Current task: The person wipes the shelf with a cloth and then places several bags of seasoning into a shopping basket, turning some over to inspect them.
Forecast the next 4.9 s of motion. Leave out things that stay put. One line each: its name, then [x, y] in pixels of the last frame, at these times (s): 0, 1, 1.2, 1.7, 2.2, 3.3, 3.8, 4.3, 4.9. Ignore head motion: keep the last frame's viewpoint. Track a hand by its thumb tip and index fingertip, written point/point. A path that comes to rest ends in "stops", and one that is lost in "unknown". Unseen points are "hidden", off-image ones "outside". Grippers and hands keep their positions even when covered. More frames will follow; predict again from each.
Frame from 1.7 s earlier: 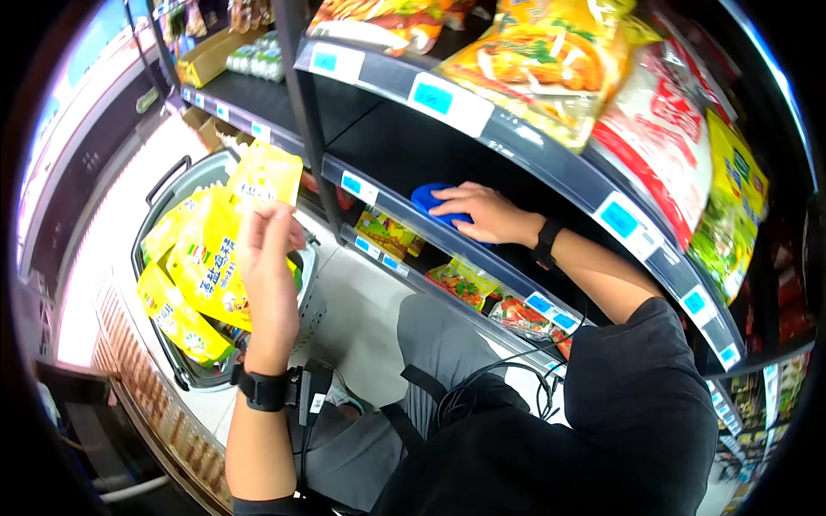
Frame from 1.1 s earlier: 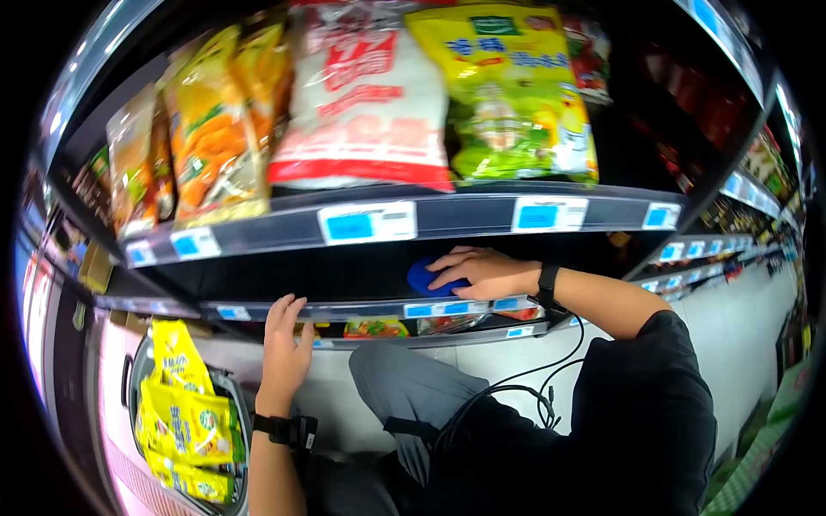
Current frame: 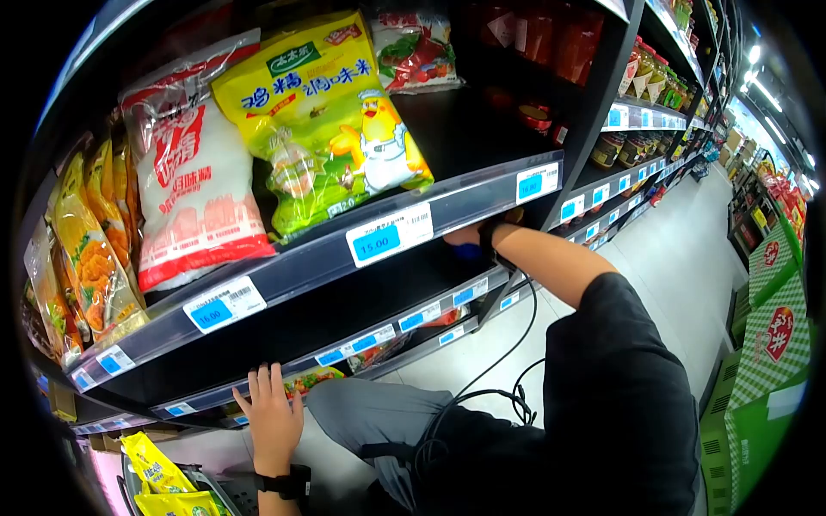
blue cloth: [466, 249] [361, 291] [311, 334] [246, 360] [174, 390] [253, 348] [400, 269] [464, 239] [438, 197]
left hand: [295, 395]/[273, 364] [293, 398]/[272, 363] [273, 403]/[252, 371] [257, 413]/[238, 390] [194, 473]/[182, 456] [227, 417]/[213, 396] [263, 395]/[249, 360] [258, 401]/[243, 366] [259, 407]/[241, 368]
right hand: [447, 217]/[444, 207] [375, 303]/[366, 285] [340, 336]/[316, 341] [269, 353]/[251, 372] [183, 386]/[174, 394] [271, 354]/[253, 350] [407, 278]/[392, 259] [451, 232]/[440, 214] [401, 188]/[402, 171]

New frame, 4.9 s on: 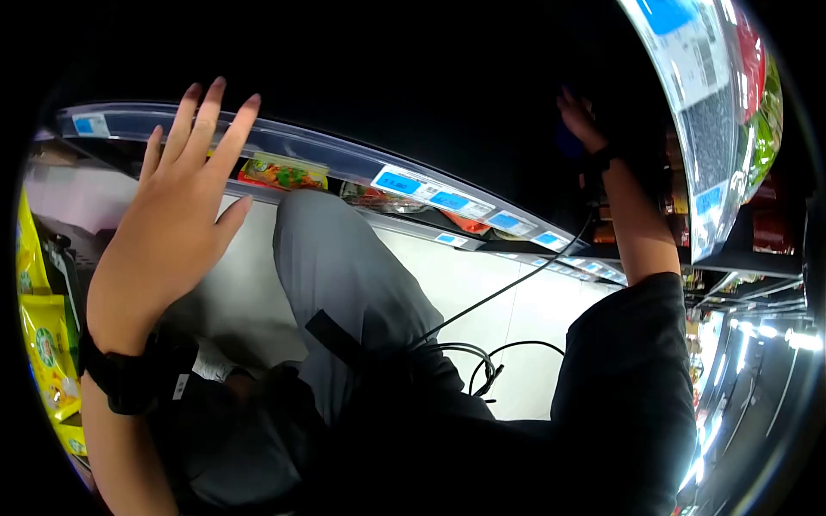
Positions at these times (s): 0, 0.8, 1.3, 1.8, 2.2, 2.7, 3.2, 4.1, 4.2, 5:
blue cloth: [568, 133] [478, 40] [149, 73] [445, 13] outside outside [142, 60] [313, 101] [313, 101] [413, 147]
left hand: [220, 187]/[250, 97] [181, 274]/[187, 182] [171, 227]/[166, 183] [129, 283]/[121, 238] [94, 365]/[73, 329] [123, 445]/[96, 415] [95, 401]/[72, 371] [305, 107]/[314, 35] [304, 91]/[284, 45] [438, 142]/[467, 125]
right hand: [553, 93]/[562, 81] outside [167, 92]/[132, 94] outside outside outside [103, 81]/[91, 74] [534, 192]/[543, 149] [522, 196]/[533, 162] [471, 190]/[479, 195]

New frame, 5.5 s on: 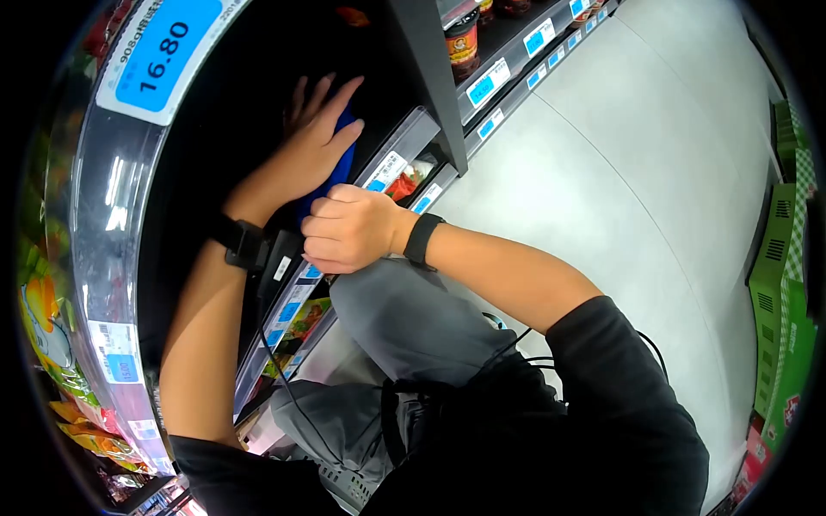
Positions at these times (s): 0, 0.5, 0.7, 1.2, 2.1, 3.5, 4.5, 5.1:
blue cloth: [336, 155] [297, 205] [260, 254] [208, 361] [201, 404] [165, 266] hidden [199, 400]
left hand: [353, 123]/[356, 77] [298, 202]/[288, 152] [266, 261]/[246, 217] [223, 377]/[207, 341] [196, 398]/[187, 389] [158, 244]/[157, 230] [151, 333]/[151, 329] [188, 391]/[188, 387]
right hand: [311, 248]/[323, 241] [313, 248]/[324, 246] [315, 246]/[320, 246] [318, 230]/[326, 233] [292, 226]/[310, 229] [294, 147]/[330, 101] [307, 151]/[355, 82] [253, 203]/[298, 187]

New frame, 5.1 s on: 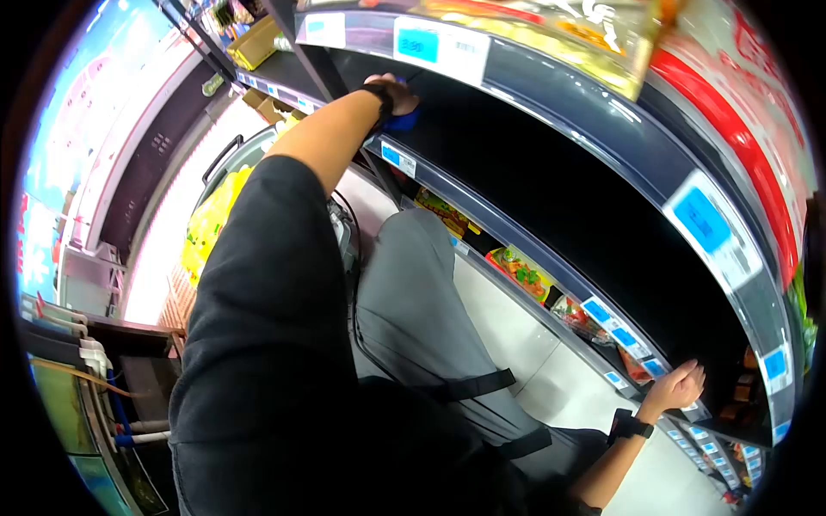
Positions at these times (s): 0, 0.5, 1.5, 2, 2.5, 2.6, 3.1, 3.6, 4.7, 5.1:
blue cloth: [403, 114] [476, 172] [681, 348] [685, 351] [685, 351] [685, 351] [713, 367] hidden hidden hidden
left hand: [415, 99]/[408, 93] [461, 158]/[463, 148] [666, 354]/[679, 314] [668, 353]/[685, 306] [531, 208]/[545, 175] [529, 210]/[541, 178] [532, 210]/[542, 183] [541, 214]/[546, 180] [544, 219]/[542, 188] [415, 269]/[414, 229]
right hand: [696, 351]/[689, 360] [694, 353]/[686, 363] [687, 359]/[682, 377] [685, 362]/[679, 379] [695, 353]/[698, 352] [691, 331]/[708, 315] [704, 365]/[722, 349] unknown

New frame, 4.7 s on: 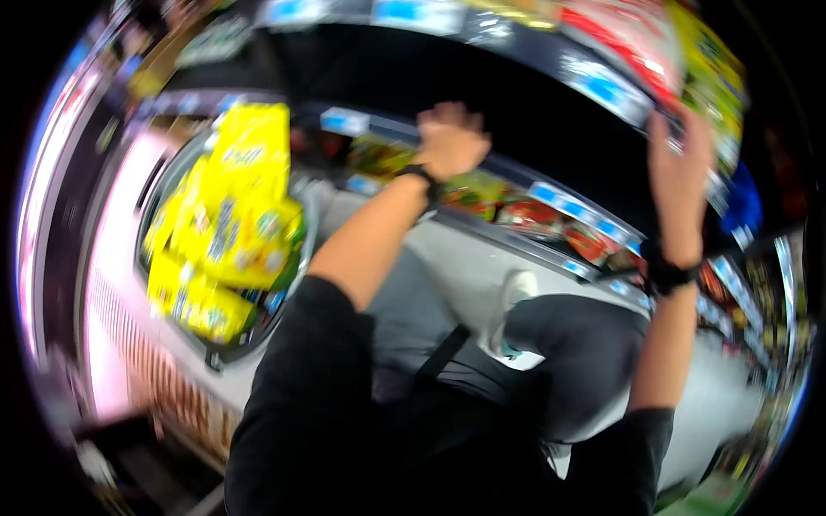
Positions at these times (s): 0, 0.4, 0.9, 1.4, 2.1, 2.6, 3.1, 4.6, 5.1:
yellow seasoning pouch: [239, 236] [239, 236] [230, 231] [241, 216] [383, 86] [377, 55] [368, 45] [363, 36] [360, 28]
left hand: [481, 136]/[472, 116] [433, 160]/[423, 134] [237, 251]/[232, 248] [253, 243]/[231, 241] [371, 67]/[365, 66] [362, 48]/[358, 35] [372, 49]/[364, 56] [296, 295]/[280, 282] [297, 295]/[273, 275]
right hand: [657, 113]/[668, 103] [564, 161]/[559, 146] [491, 194]/[489, 190] [506, 203]/[505, 197] [540, 209]/[540, 206] [547, 222]/[550, 223] [533, 240]/[539, 239] [395, 62]/[413, 52] [377, 33]/[390, 31]

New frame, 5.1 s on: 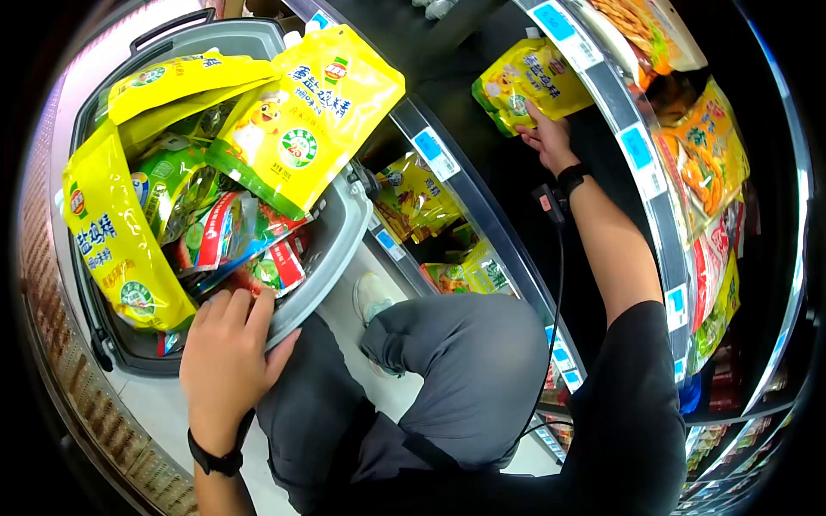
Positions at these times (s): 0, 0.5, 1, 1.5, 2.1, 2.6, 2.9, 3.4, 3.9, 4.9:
yellow seasoning pouch: [529, 85] [540, 73] [542, 84] [542, 84] [542, 84] hidden hidden hidden hidden hidden
yellow seasoning pouch: [310, 119] [310, 119] [310, 119] [311, 112] [389, 141] [541, 116] [532, 87] [538, 78] [534, 78] [573, 107]
yellow seasoning pouch: hidden hidden hidden hidden [311, 96] [311, 96] [311, 96] [311, 96] [311, 96] [396, 92]
left hand: [286, 335]/[266, 290] [286, 333]/[261, 285] [289, 330]/[266, 297] [290, 334]/[271, 305] [295, 339]/[273, 317] [291, 336]/[272, 307] [287, 333]/[266, 295] [288, 332]/[263, 292] [290, 331]/[264, 294] [298, 340]/[276, 314]
right hand: [526, 99]/[528, 103] [538, 90]/[544, 93] [538, 101]/[536, 105] [342, 107]/[341, 109] [424, 123]/[408, 111] [572, 117]/[570, 115] [549, 91]/[549, 94] [520, 98]/[531, 103] [524, 102]/[530, 110] [476, 68]/[448, 62]

